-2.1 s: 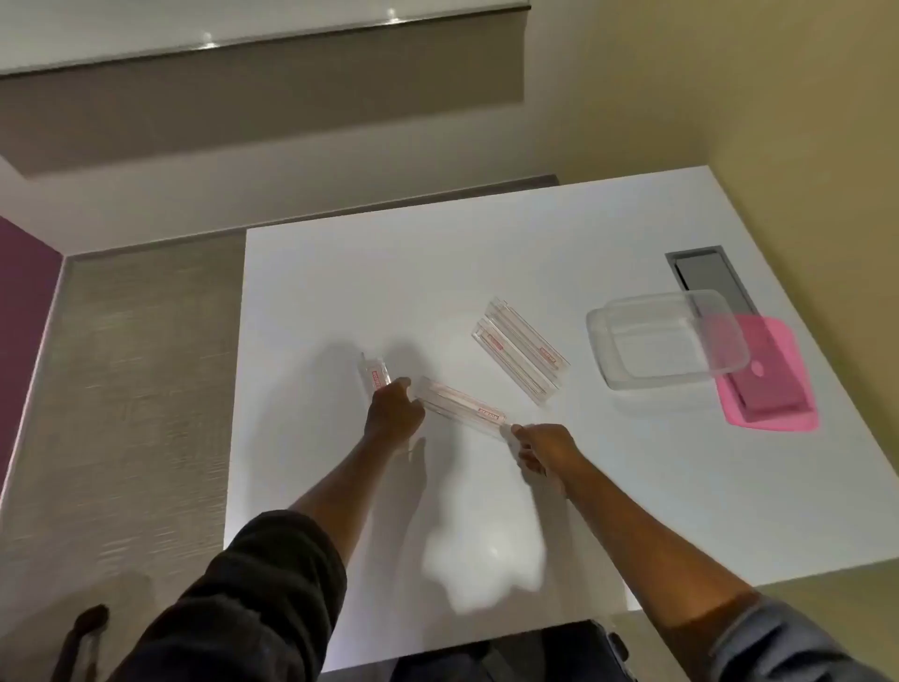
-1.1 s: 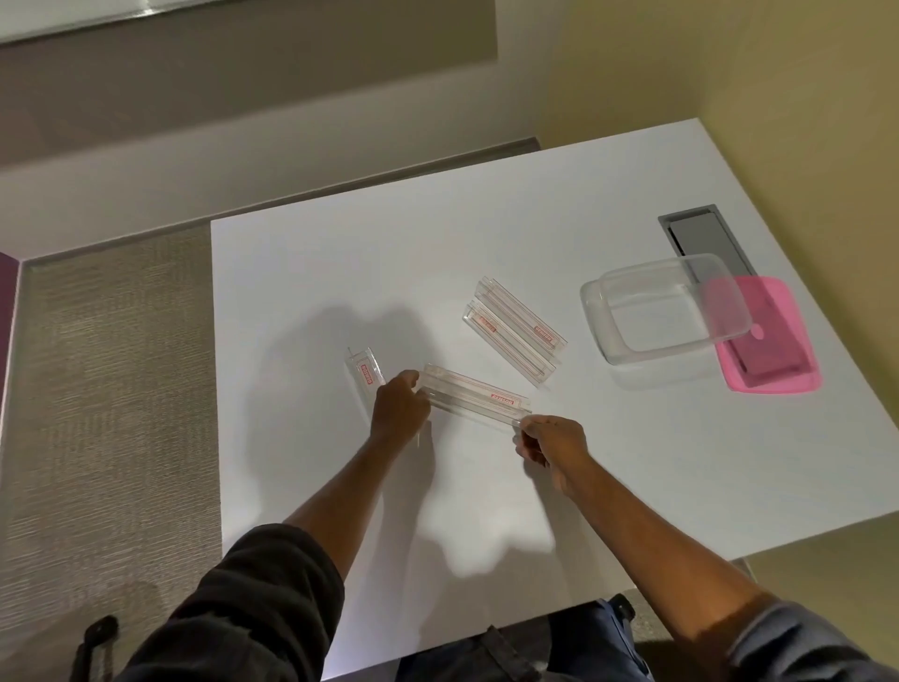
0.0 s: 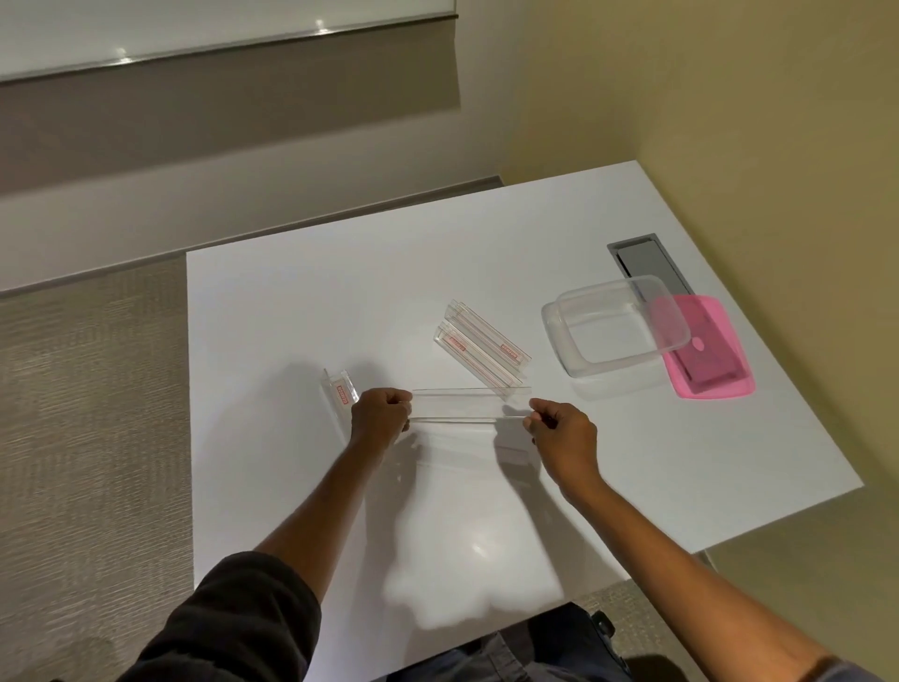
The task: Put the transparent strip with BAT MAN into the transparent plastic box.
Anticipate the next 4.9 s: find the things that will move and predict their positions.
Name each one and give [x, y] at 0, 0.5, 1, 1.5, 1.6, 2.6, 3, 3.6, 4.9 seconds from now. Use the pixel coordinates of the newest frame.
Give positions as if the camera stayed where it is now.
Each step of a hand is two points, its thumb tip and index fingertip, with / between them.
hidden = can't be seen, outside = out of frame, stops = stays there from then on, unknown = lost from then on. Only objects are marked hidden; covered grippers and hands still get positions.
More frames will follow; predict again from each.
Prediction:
transparent strip labeled BAT MAN: [469, 405] [485, 402] [523, 378] [597, 326] [602, 321] [607, 326] [614, 320] [607, 321] [597, 323]
left hand: [400, 410]/[411, 403] [419, 386]/[422, 390] [472, 354]/[467, 356] [556, 305]/[558, 305] [564, 299]/[568, 299] [579, 327]/[579, 321] [584, 324]/[585, 318] [581, 317]/[576, 312] [562, 326]/[569, 327]
right hand: [535, 419]/[537, 403] [553, 402]/[551, 389] [600, 368]/[597, 360] [671, 315]/[667, 305] [674, 308]/[672, 299] [664, 317]/[663, 294] [674, 307]/[673, 288] [664, 323]/[652, 294] [657, 305]/[656, 317]

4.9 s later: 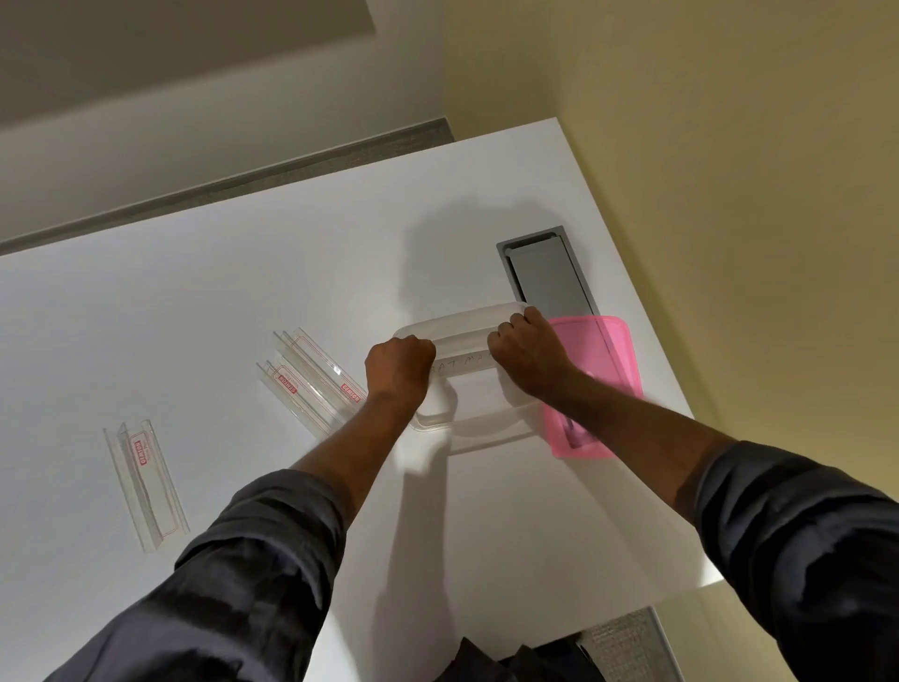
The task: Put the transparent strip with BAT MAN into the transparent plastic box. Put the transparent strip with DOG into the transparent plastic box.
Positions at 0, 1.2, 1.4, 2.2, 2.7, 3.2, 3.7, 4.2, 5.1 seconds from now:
transparent strip labeled DOG: [299, 399] [299, 399] [299, 399] [278, 423] [268, 424] [273, 437] [293, 434] [380, 406] [478, 376]
left hand: [393, 374]/[406, 374] [280, 405]/[288, 395] [278, 425]/[276, 413] [286, 427]/[286, 420] [273, 423]/[265, 418] [234, 418]/[254, 420] [238, 431]/[246, 436] [326, 407]/[329, 402] [433, 393]/[445, 357]
right hand: [523, 344]/[519, 360] [385, 391]/[381, 389] [336, 420]/[336, 408] [317, 448]/[316, 451] [287, 466]/[308, 424] [295, 463]/[311, 421] [322, 458]/[331, 424] [419, 442]/[415, 405] [519, 376]/[501, 352]

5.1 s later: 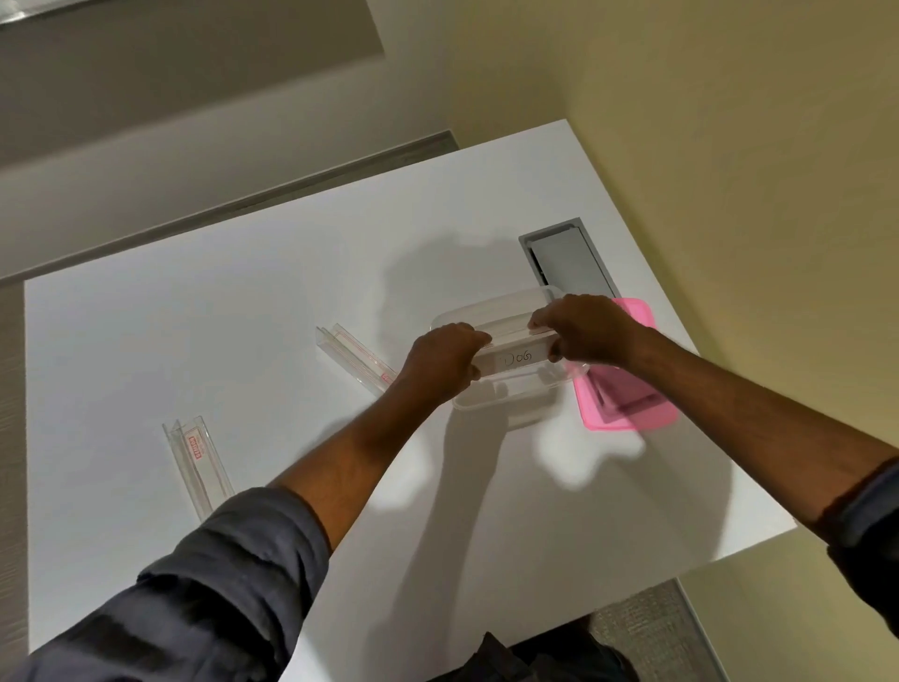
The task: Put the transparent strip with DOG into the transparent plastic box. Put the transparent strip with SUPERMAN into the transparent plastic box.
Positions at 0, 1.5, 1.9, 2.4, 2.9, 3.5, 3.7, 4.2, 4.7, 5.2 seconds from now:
transparent strip labeled DOG: [517, 353] [511, 378] stops
transparent strip labeled SUPERMAN: [358, 360] [358, 360] [358, 360] [358, 360] [356, 359] [359, 382] [360, 392] [367, 371] [376, 374] [414, 368]
left hand: [476, 370]/[484, 338] [482, 390]/[483, 362] [450, 338]/[454, 330] [355, 358]/[363, 350] [352, 380]/[361, 369] [316, 394]/[326, 347] [305, 401]/[314, 348] [330, 399]/[319, 351] [343, 395]/[346, 387] [380, 410]/[383, 369]
right hand: [555, 351]/[536, 331] [546, 369]/[532, 350] [509, 342]/[505, 325] [393, 363]/[391, 345] [390, 394]/[391, 389] [391, 386]/[384, 388] [390, 391]/[378, 390] [379, 350]/[381, 351] [376, 338]/[396, 349] [436, 330]/[446, 339]

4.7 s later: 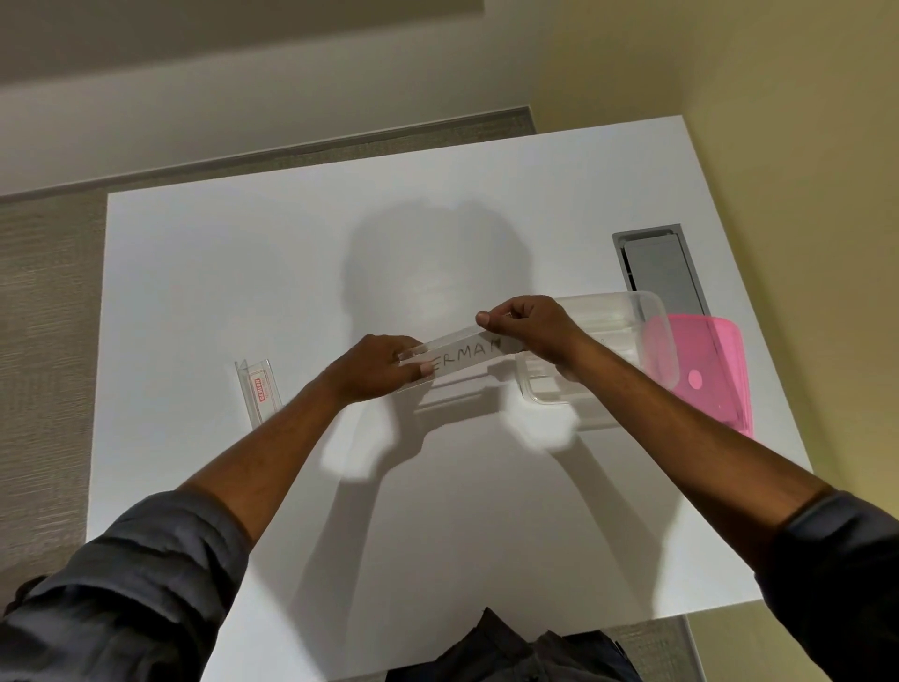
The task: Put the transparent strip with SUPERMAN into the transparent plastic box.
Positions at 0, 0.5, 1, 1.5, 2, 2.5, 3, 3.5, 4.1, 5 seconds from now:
transparent strip labeled SUPERMAN: [461, 352] [503, 353] [574, 355] [599, 351] [596, 342] [596, 341] [587, 341] stops
left hand: [432, 369]/[429, 360] [468, 391]/[473, 349] [538, 381]/[543, 339] [562, 362]/[566, 329] [565, 357]/[565, 321] [564, 355]/[562, 317] [556, 357]/[550, 329] [536, 347]/[545, 342] [547, 334]/[554, 325] [400, 377]/[395, 358]
right hand: [478, 317]/[490, 331] [541, 320]/[544, 330] [622, 378]/[601, 336] [636, 365]/[624, 333] [631, 361]/[623, 330] [630, 348]/[626, 323] [622, 341]/[624, 326] [626, 339]/[624, 332] [644, 328]/[626, 331] [459, 369]/[455, 350]

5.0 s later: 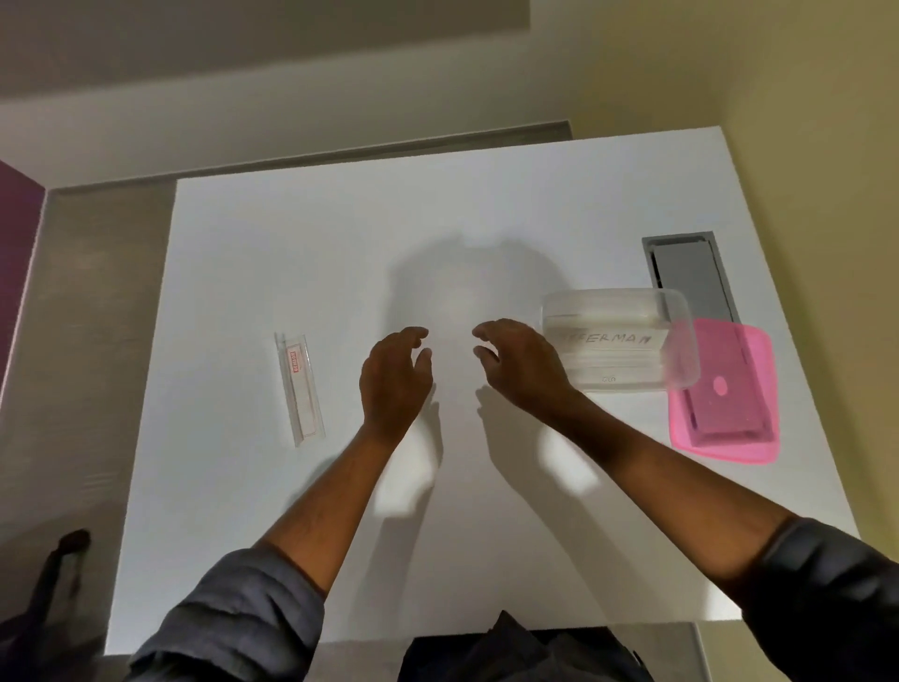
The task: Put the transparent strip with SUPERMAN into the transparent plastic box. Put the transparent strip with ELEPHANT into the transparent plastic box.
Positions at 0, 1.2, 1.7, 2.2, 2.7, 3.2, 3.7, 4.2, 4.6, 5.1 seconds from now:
transparent strip labeled ELEPHANT: [299, 388] [292, 384] [294, 392] [303, 397] [329, 380] [376, 371] [428, 358] [533, 345] [587, 345] [611, 355]
left hand: [425, 352]/[422, 334] [276, 437]/[281, 415] [274, 417]/[275, 404] [302, 393]/[308, 400] [333, 368]/[342, 378] [346, 372]/[354, 370] [401, 360]/[406, 357] [488, 349]/[485, 344] [528, 344]/[518, 304] [563, 361]/[574, 328]
right hand: [481, 349]/[478, 331] [290, 439]/[304, 447] [317, 430]/[310, 431] [348, 423]/[338, 420] [349, 418]/[365, 371] [404, 404]/[401, 384] [455, 398]/[458, 371] [564, 388]/[559, 353] [632, 379]/[620, 339] [664, 374]/[644, 337]

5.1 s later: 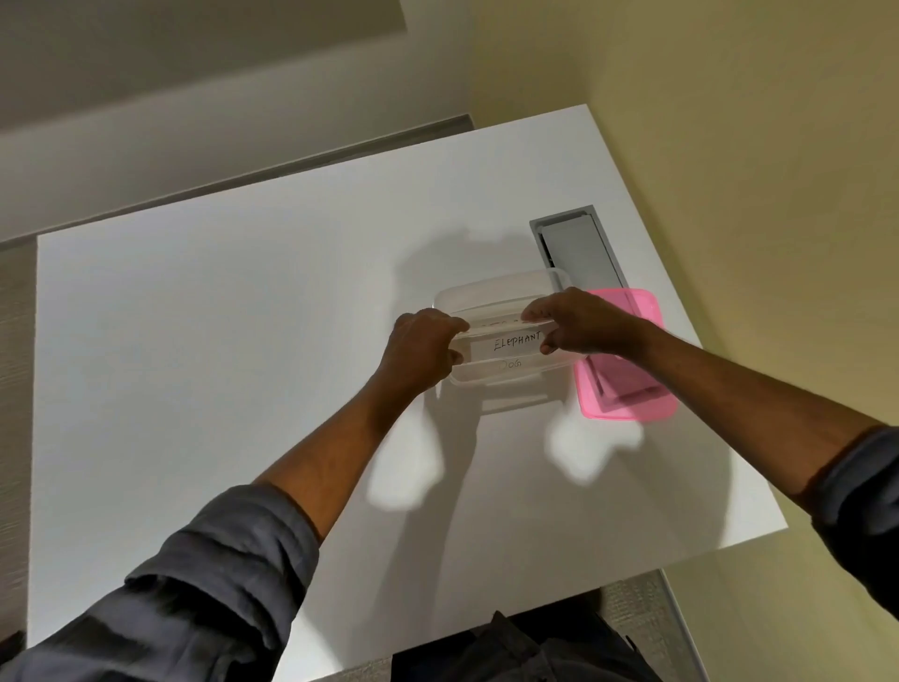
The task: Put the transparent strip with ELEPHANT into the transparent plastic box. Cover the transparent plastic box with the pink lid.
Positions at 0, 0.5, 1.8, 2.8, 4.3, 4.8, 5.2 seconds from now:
transparent strip labeled ELEPHANT: [503, 342] [506, 353] [513, 358] [513, 358] hidden hidden hidden
pink plastic lid: [624, 359] [624, 359] [624, 359] [621, 352] [553, 303] [512, 313] [511, 325]
left hand: [456, 357]/[463, 322] [458, 364]/[466, 348] [491, 338]/[494, 332] [599, 413]/[598, 413] [495, 329]/[495, 301] [454, 317]/[450, 319] [454, 327]/[434, 319]
right hand: [553, 351]/[532, 318] [548, 359]/[528, 327] [549, 338]/[543, 316] [671, 391]/[680, 375] [638, 302]/[637, 302] [591, 318]/[591, 319] [588, 330]/[585, 331]

